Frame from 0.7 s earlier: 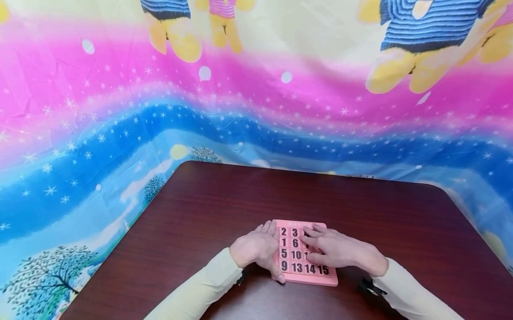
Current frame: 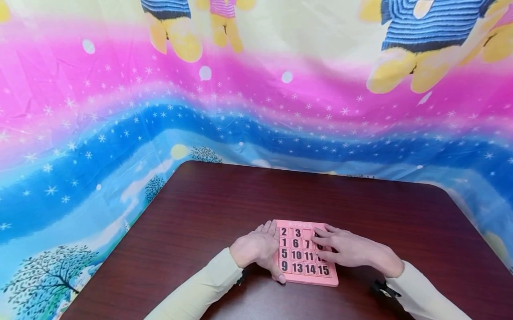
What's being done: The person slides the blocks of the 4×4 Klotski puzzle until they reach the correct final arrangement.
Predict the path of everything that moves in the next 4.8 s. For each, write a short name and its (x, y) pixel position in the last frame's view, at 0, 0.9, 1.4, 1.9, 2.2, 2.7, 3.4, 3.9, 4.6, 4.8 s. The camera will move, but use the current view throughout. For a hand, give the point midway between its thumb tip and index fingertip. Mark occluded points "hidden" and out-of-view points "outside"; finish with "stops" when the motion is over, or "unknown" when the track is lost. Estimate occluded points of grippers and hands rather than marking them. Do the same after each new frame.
pink number 2 tile: (284, 232) (284, 232) (284, 232) (284, 232) (284, 232) (284, 232) (284, 231) (288, 232) (296, 233) (295, 233)
right hand: (317, 248) (300, 248) (301, 248) (305, 248) (311, 249) (304, 248) (289, 246) (295, 246) (299, 250) (294, 255)

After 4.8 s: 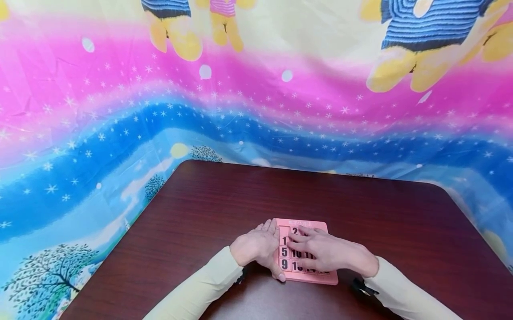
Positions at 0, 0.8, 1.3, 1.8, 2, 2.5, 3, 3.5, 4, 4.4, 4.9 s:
pink number 5 tile: (285, 252) (285, 252) (285, 252) (285, 252) (285, 252) (285, 252) (284, 250) (284, 248) (285, 241) stops
right hand: (294, 253) (293, 258) (291, 255) (290, 249) (291, 245) (293, 257) (291, 272) (289, 267) (291, 261) (294, 278) (291, 290)

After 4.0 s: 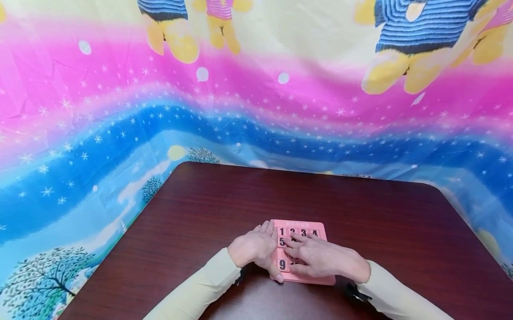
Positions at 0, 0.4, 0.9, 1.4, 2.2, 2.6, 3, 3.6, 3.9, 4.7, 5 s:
pink number 9 tile: (282, 265) (282, 265) (282, 264) (282, 255) stops
pink number 13 tile: hidden hidden hidden hidden (294, 267) (294, 266) (290, 266) (288, 267) (288, 267) (283, 266) (283, 266)
right hand: (289, 261) (291, 279) (289, 291) (289, 276) (303, 284) (303, 288) (299, 288) (292, 284) (299, 287) (309, 283) (317, 286)

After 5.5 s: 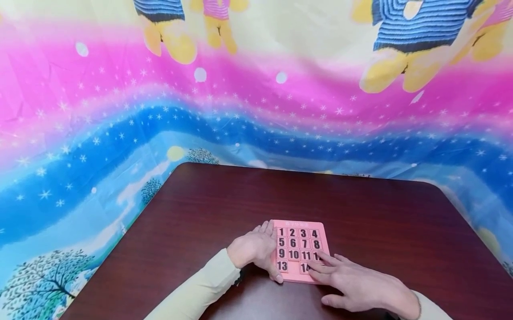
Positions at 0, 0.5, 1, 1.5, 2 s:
pink number 14 tile: (305, 268) (295, 267) stops
right hand: (315, 289) (304, 287) (327, 279) (332, 287) unknown

